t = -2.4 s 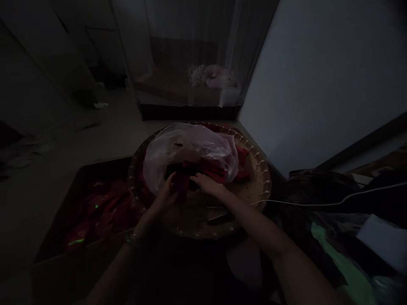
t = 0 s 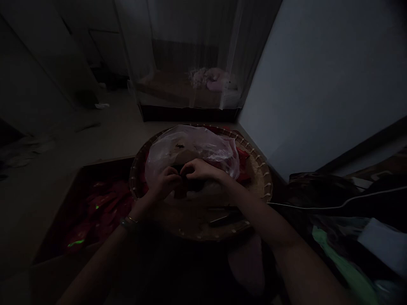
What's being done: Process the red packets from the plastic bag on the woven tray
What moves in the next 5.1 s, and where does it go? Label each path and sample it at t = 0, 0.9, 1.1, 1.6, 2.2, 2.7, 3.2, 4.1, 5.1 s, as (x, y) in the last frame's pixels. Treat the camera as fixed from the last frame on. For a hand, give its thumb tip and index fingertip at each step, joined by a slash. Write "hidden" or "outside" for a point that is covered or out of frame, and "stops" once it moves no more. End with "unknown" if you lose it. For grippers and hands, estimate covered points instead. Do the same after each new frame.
red foil packet: (180, 186) (180, 186) (181, 185) (192, 180) (200, 188) (200, 187) (200, 187) (205, 197) (202, 193)
black corded heat sealer: (225, 219) (225, 219) (225, 219) (225, 219) (225, 219) (228, 201) (223, 207) (220, 183) (217, 180)
left hand: (180, 181)/(181, 181) (179, 181)/(180, 180) (180, 181)/(180, 177) (196, 193)/(194, 188) (200, 205)/(200, 199) (201, 204)/(199, 199) (201, 204)/(198, 199) (206, 214)/(208, 205) (204, 210)/(205, 205)
right hand: (189, 176)/(180, 176) (187, 177)/(182, 175) (185, 182)/(183, 179) (193, 177)/(190, 168) (221, 205)/(218, 199) (225, 211)/(220, 199) (225, 215)/(217, 200) (217, 189)/(213, 183) (214, 186)/(212, 180)

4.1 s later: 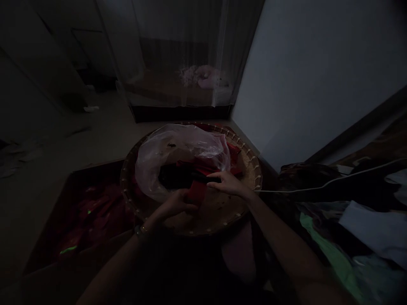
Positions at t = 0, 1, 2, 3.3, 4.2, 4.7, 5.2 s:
red foil packet: (196, 194) (193, 190) (190, 185) hidden hidden hidden hidden
black corded heat sealer: (209, 179) (206, 176) (216, 211) stops
left hand: (198, 210)/(199, 202) (196, 206)/(197, 201) (193, 201)/(192, 198) (165, 175)/(162, 171) (175, 180)/(176, 177) (176, 181)/(178, 179) (172, 178)/(168, 168)
right hand: (207, 185)/(204, 179) (205, 182)/(203, 177) (209, 194)/(207, 191) (177, 169)/(180, 164) (184, 170)/(178, 161) (184, 176)/(185, 177) (180, 173)/(179, 179)

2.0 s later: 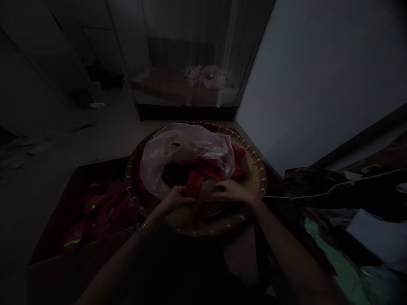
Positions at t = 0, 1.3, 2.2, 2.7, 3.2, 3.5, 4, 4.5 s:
red foil packet: hidden hidden (184, 178) (185, 180) (183, 175) (183, 177) (177, 179) (176, 179)
left hand: (196, 201)/(195, 198) (169, 173)/(166, 170) (179, 179)/(180, 176) (180, 180)/(182, 178) (176, 177)/(172, 166) (181, 183)/(182, 170) (177, 183)/(177, 172) (177, 182)/(175, 172)
right hand: (212, 195)/(210, 192) (181, 169)/(183, 163) (189, 170)/(183, 160) (189, 175)/(189, 177) (185, 173)/(183, 179) (181, 169)/(176, 177) (195, 183)/(187, 176) (189, 188)/(182, 180)

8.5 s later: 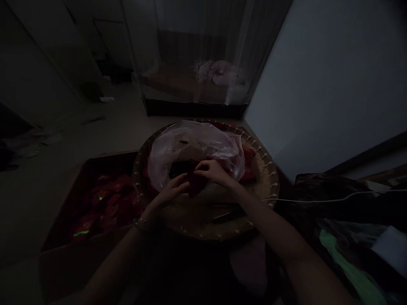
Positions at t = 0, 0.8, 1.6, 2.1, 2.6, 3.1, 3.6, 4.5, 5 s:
red foil packet: (195, 183) (186, 179) (188, 179) (193, 179) stops
left hand: (191, 185)/(194, 176) (186, 184)/(185, 175) (186, 184)/(186, 177) (189, 188)/(188, 169) (190, 189)/(192, 172) (190, 189)/(192, 174) (190, 190)/(192, 174) (189, 189)/(191, 178) (190, 189)/(191, 178)
right hand: (195, 173)/(194, 172) (199, 181)/(195, 175) (204, 171)/(201, 169) (199, 169)/(195, 168) (201, 169)/(196, 168) (204, 172)/(198, 171) (206, 170)/(198, 171) (205, 171)/(197, 171) (202, 173)/(196, 172)

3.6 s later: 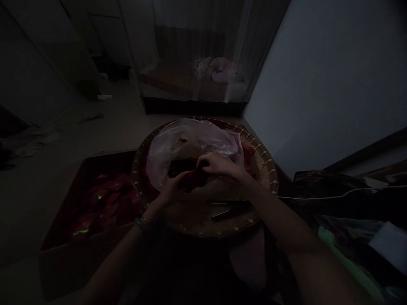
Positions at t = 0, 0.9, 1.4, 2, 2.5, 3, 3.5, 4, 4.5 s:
right hand: (206, 168)/(197, 169) (204, 169)/(196, 169) (201, 171)/(195, 170) (207, 171)/(197, 174) (198, 177)/(195, 175) (197, 172)/(193, 171) (197, 170)/(195, 171) (196, 169)/(190, 170) (200, 158)/(199, 149)

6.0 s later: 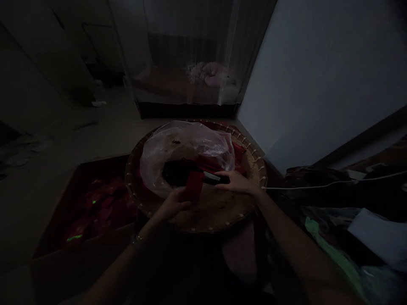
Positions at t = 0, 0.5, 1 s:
red foil packet: (193, 186) (199, 195) (199, 194)
black corded heat sealer: (218, 179) (210, 177) (210, 177)
left hand: (195, 206)/(196, 192) (200, 212)/(202, 199) (199, 212)/(202, 200)
right hand: (214, 189)/(210, 176) (208, 182)/(206, 179) (207, 183)/(205, 179)

